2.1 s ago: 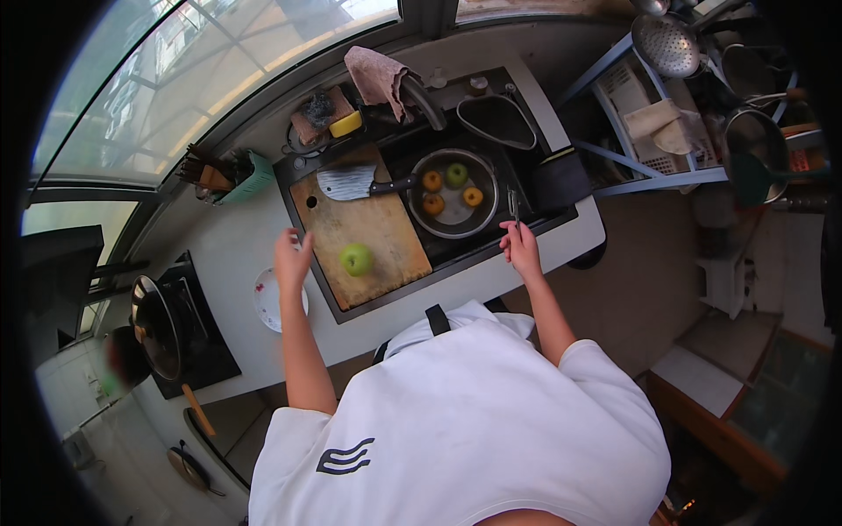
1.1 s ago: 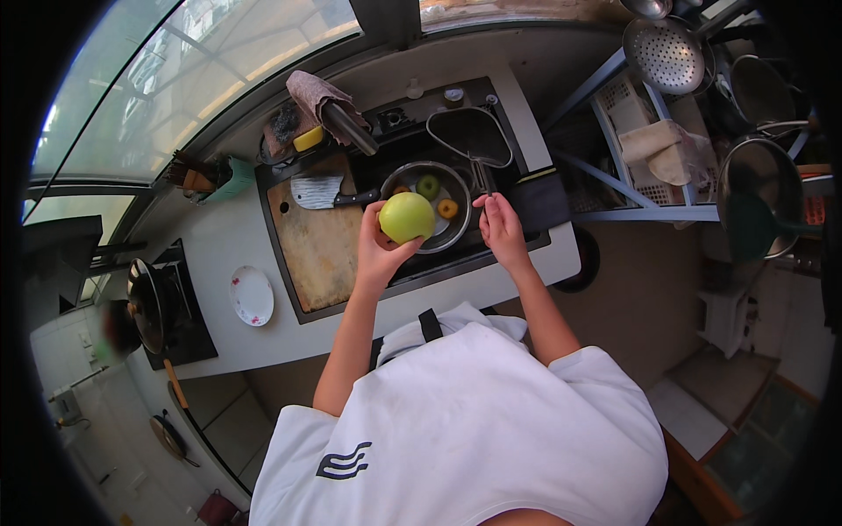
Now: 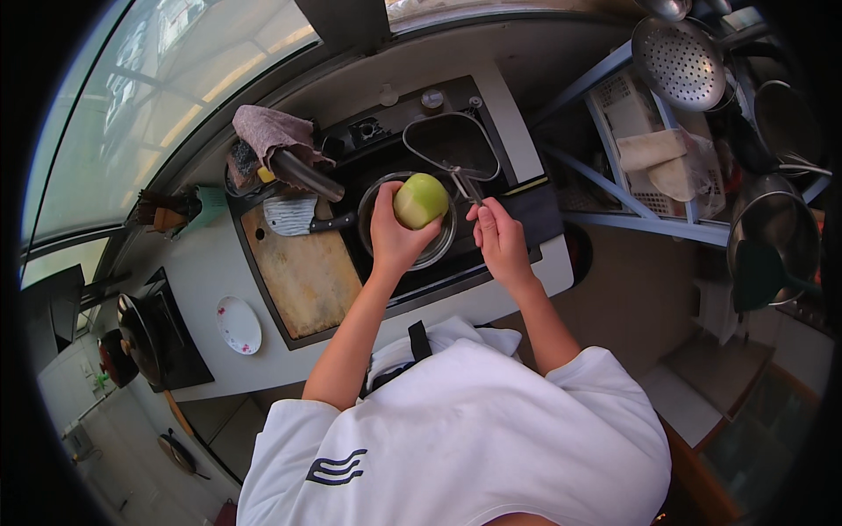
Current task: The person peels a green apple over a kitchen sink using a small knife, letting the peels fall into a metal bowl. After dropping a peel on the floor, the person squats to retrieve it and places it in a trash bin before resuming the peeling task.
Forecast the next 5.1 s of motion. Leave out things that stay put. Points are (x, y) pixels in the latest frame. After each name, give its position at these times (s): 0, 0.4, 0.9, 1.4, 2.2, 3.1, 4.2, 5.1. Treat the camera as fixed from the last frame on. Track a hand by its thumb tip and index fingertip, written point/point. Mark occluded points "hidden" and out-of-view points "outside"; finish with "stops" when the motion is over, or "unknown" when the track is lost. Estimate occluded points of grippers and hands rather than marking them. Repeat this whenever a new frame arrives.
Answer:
large green apple: (421, 201) (442, 173) (436, 160) (425, 158) (421, 153) (406, 161) (418, 149) (418, 149)
metal peeler knife: (467, 188) (456, 176) (459, 152) (485, 136) (434, 156) (509, 135) (481, 143) (430, 164)
left hand: (437, 218)/(406, 190) (451, 194)/(429, 161) (444, 182)/(427, 146) (437, 175)/(412, 147) (438, 169)/(407, 145) (425, 172)/(391, 155) (437, 164)/(407, 146) (438, 165)/(400, 151)
right hand: (481, 206)/(472, 220) (475, 192)/(481, 202) (470, 165)/(473, 177) (495, 151)/(492, 168) (449, 172)/(451, 186) (497, 152)/(509, 159) (490, 156)/(491, 169) (446, 180)/(451, 189)

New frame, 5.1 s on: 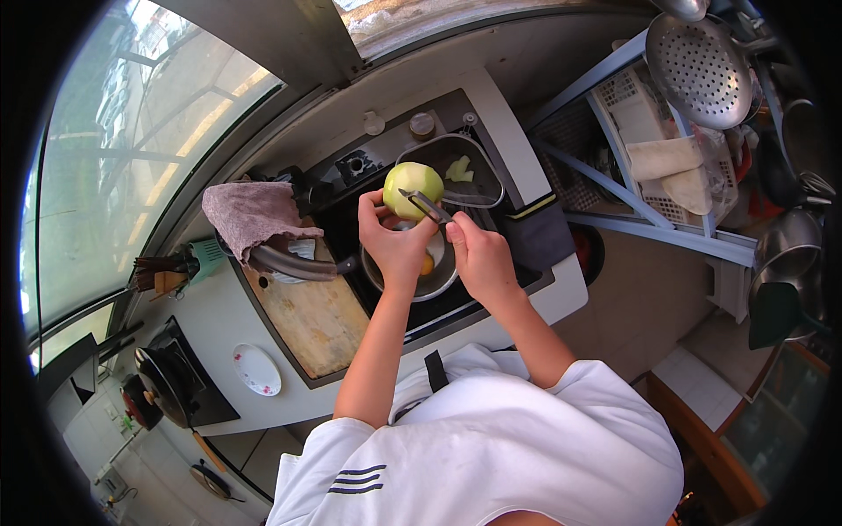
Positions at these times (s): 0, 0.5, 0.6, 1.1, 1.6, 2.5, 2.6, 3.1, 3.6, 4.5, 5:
large green apple: (413, 191) (404, 188) (404, 187) (405, 188) (399, 190) (417, 185) (421, 189) (439, 197) (432, 196) (429, 205) (422, 203)
metal peeler knife: (428, 206) (420, 201) (420, 200) (424, 194) (463, 189) (435, 191) (435, 192) (456, 164) (459, 163) (477, 202) (442, 215)
left hand: (437, 206)/(394, 195) (427, 203)/(387, 191) (426, 203)/(386, 191) (425, 203)/(390, 188) (420, 205)/(381, 188) (433, 205)/(394, 174) (438, 209)/(403, 182) (458, 221)/(415, 186) (436, 222)/(415, 171) (431, 216)/(420, 192) (444, 225)/(399, 181)
right hand: (447, 224)/(454, 230) (439, 219)/(447, 226) (439, 218)/(446, 226) (441, 208)/(449, 217) (473, 191)/(482, 202) (458, 209)/(467, 221) (455, 210)/(463, 220) (466, 176)/(467, 188) (438, 204)/(445, 182) (492, 227)/(488, 240) (465, 240)/(473, 248)

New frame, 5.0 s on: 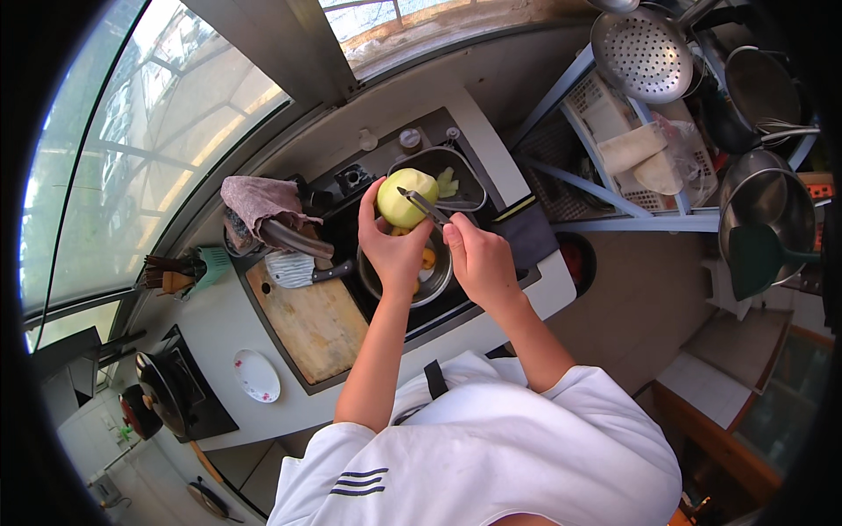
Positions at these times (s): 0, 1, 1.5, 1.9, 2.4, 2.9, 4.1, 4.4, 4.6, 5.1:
large green apple: (408, 199) (389, 202) (406, 209) (392, 209) (389, 224) (396, 223) (412, 208) (407, 206) (401, 206) (406, 211)
metal peeler knife: (425, 206) (452, 178) (431, 186) (463, 159) (467, 137) (455, 168) (424, 212) (422, 209) (417, 209) (455, 172)
left hand: (427, 217)/(388, 180) (414, 200)/(373, 199) (432, 210)/(385, 202) (405, 212)/(382, 196) (399, 230)/(378, 214) (408, 228)/(380, 216) (419, 229)/(395, 193) (413, 228)/(394, 191) (409, 230)/(391, 193) (419, 228)/(390, 203)
right hand: (445, 226)/(454, 236) (461, 198)/(466, 212) (444, 196)/(452, 209) (468, 178)/(478, 183) (463, 151)/(471, 150) (460, 186)/(457, 201) (447, 216)/(458, 233) (442, 216)/(452, 233) (439, 213)/(446, 231) (465, 185)/(471, 204)

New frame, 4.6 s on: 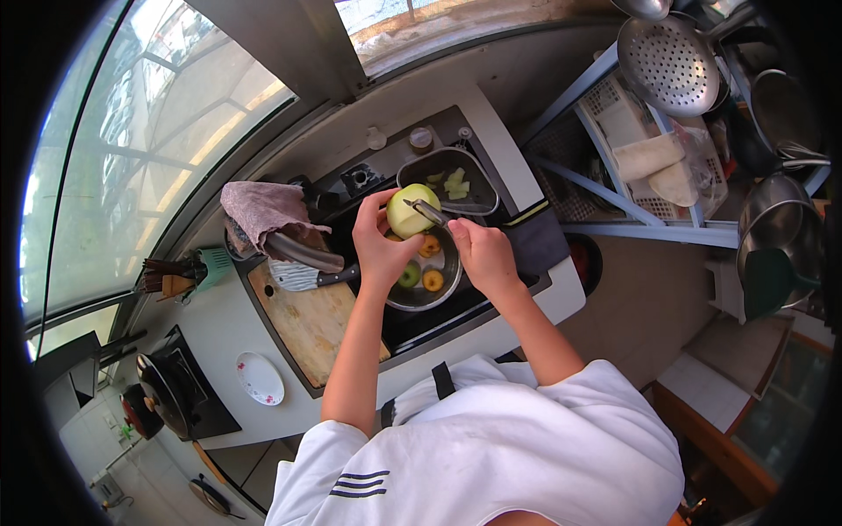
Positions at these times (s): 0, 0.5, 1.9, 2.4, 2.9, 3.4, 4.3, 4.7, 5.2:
large green apple: (413, 210) (418, 216) (430, 222) (438, 221) (426, 222) (431, 223) (432, 224) (413, 215) (427, 225)
metal peeler knife: (430, 213) (468, 174) (450, 188) (473, 176) (462, 209) (436, 227) (460, 147) (435, 207) (411, 191)
left hand: (421, 235)/(403, 196) (432, 233)/(401, 206) (429, 246)/(416, 206) (452, 239)/(430, 210) (451, 246)/(411, 206) (439, 244)/(414, 208) (442, 244)/(412, 205) (425, 237)/(394, 200) (434, 245)/(407, 205)
right hand: (453, 219)/(460, 236) (479, 188)/(484, 207) (447, 214)/(438, 221) (471, 214)/(467, 190) (467, 223)/(468, 231) (464, 237)/(477, 248) (449, 182)/(451, 173) (461, 218)/(464, 231) (438, 204)/(444, 212)

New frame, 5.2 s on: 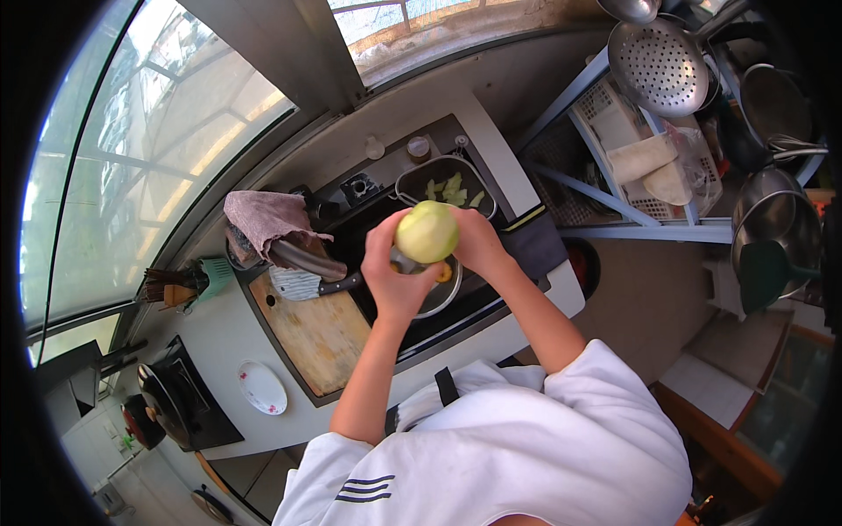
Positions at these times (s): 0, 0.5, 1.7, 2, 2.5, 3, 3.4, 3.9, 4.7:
large green apple: (426, 233) (406, 227) (465, 224) (443, 229) (425, 212) (425, 217) (419, 209) stops
metal peeler knife: (409, 200) (455, 166) (448, 161) (476, 140) (445, 216) (437, 188) (465, 154) (431, 208) (444, 166)
left hand: (433, 251)/(406, 213) (428, 236)/(388, 217) (448, 247)/(461, 209) (444, 249)/(432, 212) (443, 224)/(407, 205) (441, 239)/(413, 203) (438, 227)/(407, 193) (434, 229)/(402, 196) (426, 229)/(403, 190)
right hand: (436, 211)/(442, 220) (471, 191)/(473, 181) (473, 166)/(475, 165) (495, 147)/(499, 150) (463, 229)/(475, 239) (456, 200)/(462, 214) (481, 169)/(487, 184) (453, 221)/(464, 237) (453, 176)/(446, 191)

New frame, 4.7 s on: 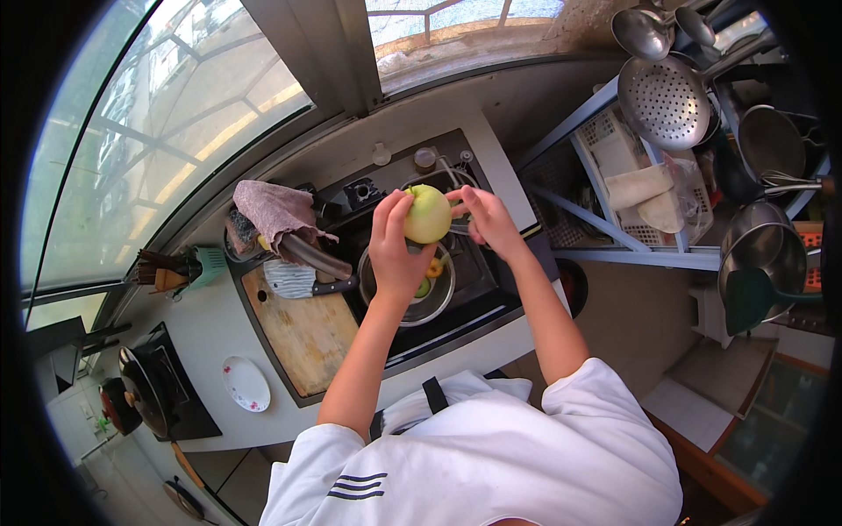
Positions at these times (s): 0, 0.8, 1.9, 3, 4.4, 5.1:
large green apple: (425, 214) (427, 218) (435, 237) (433, 241) (431, 230) (432, 228)
metal peeler knife: (453, 178) (468, 200) (500, 195) (481, 201) (441, 249) (478, 201)
left hand: (430, 237)/(414, 197) (442, 238)/(412, 199) (444, 248)/(422, 203) (453, 261)/(421, 209) (447, 254)/(409, 218) (447, 250)/(412, 213)
right hand: (461, 189)/(452, 202) (488, 218)/(481, 230) (498, 223)/(483, 235) (494, 202)/(501, 218) (465, 263)/(473, 268) (490, 201)/(494, 216)

